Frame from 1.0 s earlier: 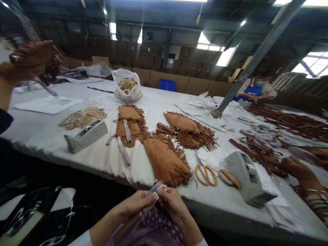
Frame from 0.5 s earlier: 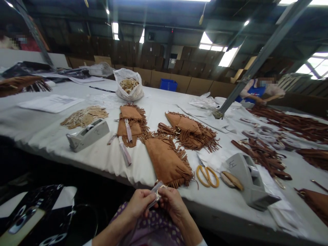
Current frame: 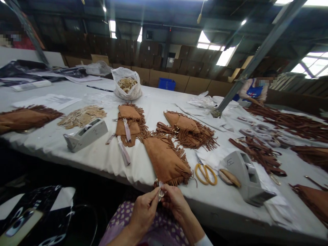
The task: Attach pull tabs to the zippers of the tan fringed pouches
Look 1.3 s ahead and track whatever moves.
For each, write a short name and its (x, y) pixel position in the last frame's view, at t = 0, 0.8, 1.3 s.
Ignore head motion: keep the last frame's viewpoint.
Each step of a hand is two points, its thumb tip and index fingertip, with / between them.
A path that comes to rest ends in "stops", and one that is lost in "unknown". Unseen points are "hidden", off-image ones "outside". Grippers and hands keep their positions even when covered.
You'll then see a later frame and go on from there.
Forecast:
paper-wrapped pull strap: (161, 193) (150, 205) (167, 196)
left hand: (159, 195)/(164, 188) (126, 221)/(137, 213) (169, 185)/(166, 196)
right hand: (161, 186)/(159, 190) (166, 180)/(165, 186) (169, 182)/(168, 190)

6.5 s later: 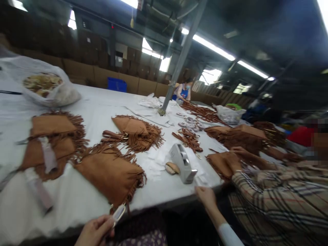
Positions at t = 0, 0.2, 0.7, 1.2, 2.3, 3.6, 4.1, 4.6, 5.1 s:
paper-wrapped pull strap: (118, 215) (117, 212) (113, 218) (115, 214) (115, 217) hidden (105, 232) (101, 239) (97, 245)
left hand: (119, 213)/(116, 228) (116, 211)/(114, 223) (114, 217)/(114, 224) (113, 218)/(117, 222) (116, 213)/(115, 223) unknown
right hand: (194, 184)/(197, 193) (180, 194)/(179, 200) (114, 217)/(115, 227) (115, 212)/(120, 222) (129, 202)/(128, 217) unknown

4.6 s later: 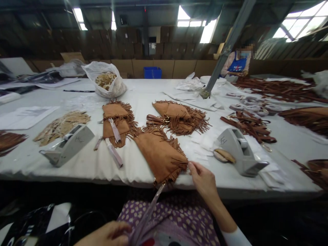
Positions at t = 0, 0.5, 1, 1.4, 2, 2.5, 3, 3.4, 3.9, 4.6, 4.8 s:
tan fringed pouch: (161, 155) (158, 153) (153, 153) (153, 153) (151, 155) (151, 152) stops
paper-wrapped pull strap: (157, 201) (154, 205) (163, 198) (165, 205) (170, 194) (174, 186) (164, 198) stops
small white wrapping paper: hidden hidden hidden hidden hidden (201, 151) (188, 164) (176, 173) (181, 172) (177, 166) (177, 167)
right hand: (188, 163)/(186, 164) (177, 158)/(173, 152) (169, 160)/(166, 153) (169, 184)/(161, 175) (180, 179)/(174, 176) (194, 160)/(193, 160) (188, 162)/(187, 164) (171, 176)/(168, 178) (185, 164)/(184, 167) (178, 164)/(177, 170) (173, 169)/(174, 175)

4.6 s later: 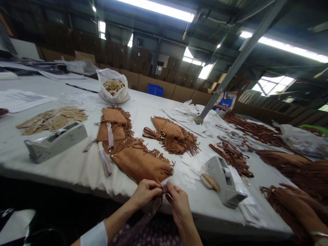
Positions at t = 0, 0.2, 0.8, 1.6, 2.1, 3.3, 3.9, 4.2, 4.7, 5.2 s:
small white wrapping paper: (166, 183) (166, 185) (145, 211) (143, 207) (142, 204) (140, 202) (144, 199) (140, 204) (140, 205) (143, 206)
left hand: (162, 190)/(163, 193) (161, 191)/(160, 185) (148, 197)/(148, 209) (148, 193)/(146, 204) (142, 192)/(142, 198) (140, 195)/(140, 205) (141, 203)/(148, 202) (135, 213)/(139, 217) (140, 193)/(141, 205) (145, 202)/(139, 214)
right hand: (168, 181)/(165, 188) (162, 186)/(161, 192) (154, 206)/(148, 196) (152, 200)/(149, 212) (148, 194)/(148, 209) (143, 194)/(144, 205) (149, 191)/(146, 198) (143, 195)/(143, 206) (145, 195)/(145, 205) (145, 197)/(146, 207)

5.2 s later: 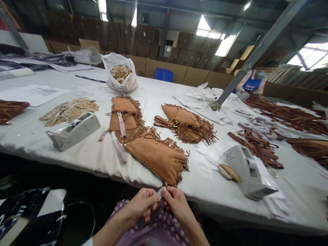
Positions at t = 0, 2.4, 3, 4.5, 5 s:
tan fringed pouch: (156, 158) (156, 161) (158, 159) (163, 160) (161, 160)
left hand: (162, 193)/(156, 203) (161, 199)/(154, 211) (161, 197)/(159, 205) (140, 192)/(144, 185) unknown
right hand: (161, 187)/(163, 196) (280, 215)/(275, 219) (163, 202)/(161, 209) (151, 187)/(152, 191) unknown

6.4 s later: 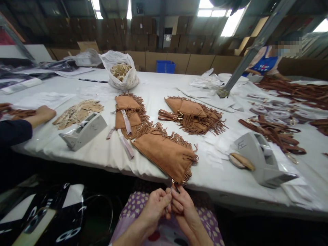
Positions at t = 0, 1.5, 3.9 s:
tan fringed pouch: (166, 154) (166, 156) (136, 102)
tan fringed pouch: (186, 107) (186, 107) (223, 111)
small white wrapping paper: (170, 193) (167, 178) hidden
left hand: (172, 192)/(167, 198) (166, 176)/(171, 182) (207, 110)/(206, 113)
right hand: (172, 188)/(173, 185) (189, 185)/(176, 192) unknown

